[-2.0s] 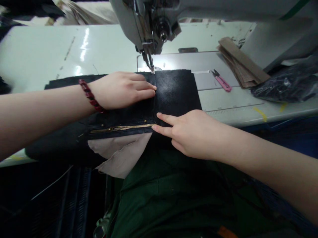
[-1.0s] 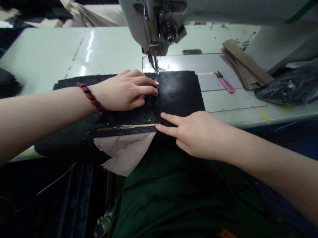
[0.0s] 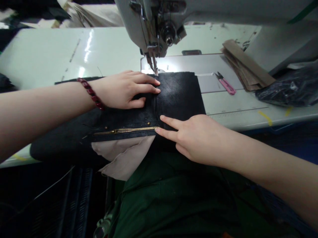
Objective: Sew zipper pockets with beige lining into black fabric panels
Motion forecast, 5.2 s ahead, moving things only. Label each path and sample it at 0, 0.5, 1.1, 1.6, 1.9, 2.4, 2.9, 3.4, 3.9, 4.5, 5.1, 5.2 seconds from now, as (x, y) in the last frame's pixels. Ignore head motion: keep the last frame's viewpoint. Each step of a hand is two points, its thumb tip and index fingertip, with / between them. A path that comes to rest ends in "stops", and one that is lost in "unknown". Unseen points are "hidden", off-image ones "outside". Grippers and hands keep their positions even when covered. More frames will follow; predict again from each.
black fabric panel with zipper pocket and beige lining: (134, 125) (133, 126) (133, 127) (132, 127) (130, 127) (131, 127) (129, 123) (129, 115) (128, 110) (126, 113) (126, 110) (126, 108)
left hand: (147, 102)/(161, 93) (145, 105)/(158, 99) (141, 112)/(157, 112) (140, 115)/(155, 115) (138, 117)/(154, 115) (134, 116)/(154, 113) (134, 113)/(153, 110) (134, 106)/(152, 102) (135, 102)/(154, 99) (139, 111)/(156, 104) (139, 108)/(156, 102) (139, 107)/(155, 101)
right hand: (177, 141)/(156, 129) (177, 139)/(157, 129) (177, 141)/(158, 129) (178, 139)/(158, 130) (177, 140)/(158, 130) (178, 142)/(156, 129) (178, 139)/(155, 125) (176, 131)/(154, 118) (175, 125)/(154, 114) (175, 123)/(155, 114) stops

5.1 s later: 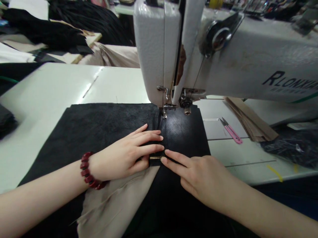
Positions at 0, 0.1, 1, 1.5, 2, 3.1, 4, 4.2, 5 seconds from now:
black fabric panel with zipper pocket and beige lining: (133, 159) (134, 157) (135, 137) (136, 127) (134, 126) (135, 124) (134, 121) (134, 118) (134, 117)
left hand: (147, 155)/(165, 149) (147, 154)/(165, 148) (147, 136)/(163, 131) (149, 125)/(162, 123) (147, 129)/(163, 125) (148, 123)/(162, 119) (146, 128)/(160, 121) (146, 126)/(160, 120) (147, 123)/(160, 118)
right hand: (184, 175)/(163, 160) (185, 174)/(164, 159) (180, 150)/(161, 139) (177, 139)/(160, 128) (176, 137)/(161, 128) (177, 130)/(162, 122) (177, 130)/(163, 123) (177, 128)/(163, 121) (178, 125)/(173, 126)

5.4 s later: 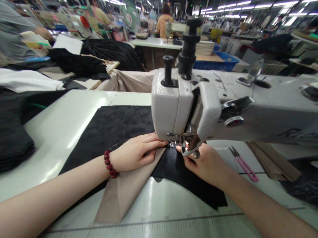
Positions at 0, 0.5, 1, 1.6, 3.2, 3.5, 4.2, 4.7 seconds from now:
black fabric panel with zipper pocket and beige lining: (142, 145) (143, 143) (156, 186) (168, 183) (155, 177) (146, 165) (168, 189) (163, 185)
left hand: (154, 152)/(167, 147) (154, 148)/(165, 144) (153, 211)/(148, 175) (179, 209)/(182, 180) unknown
right hand: (186, 155)/(185, 160) (186, 154)/(185, 157) (200, 164)/(197, 158) (219, 173)/(206, 155) (138, 219)/(129, 205) (115, 181)/(120, 160) unknown

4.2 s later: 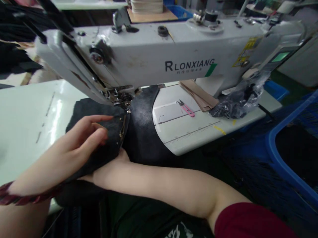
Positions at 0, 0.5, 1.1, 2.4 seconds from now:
black fabric panel with zipper pocket and beige lining: (118, 138) (122, 140) (124, 144) (123, 155)
left hand: (111, 133)/(114, 121) (116, 148)/(112, 129) (133, 187)/(132, 168) (134, 205)/(134, 169)

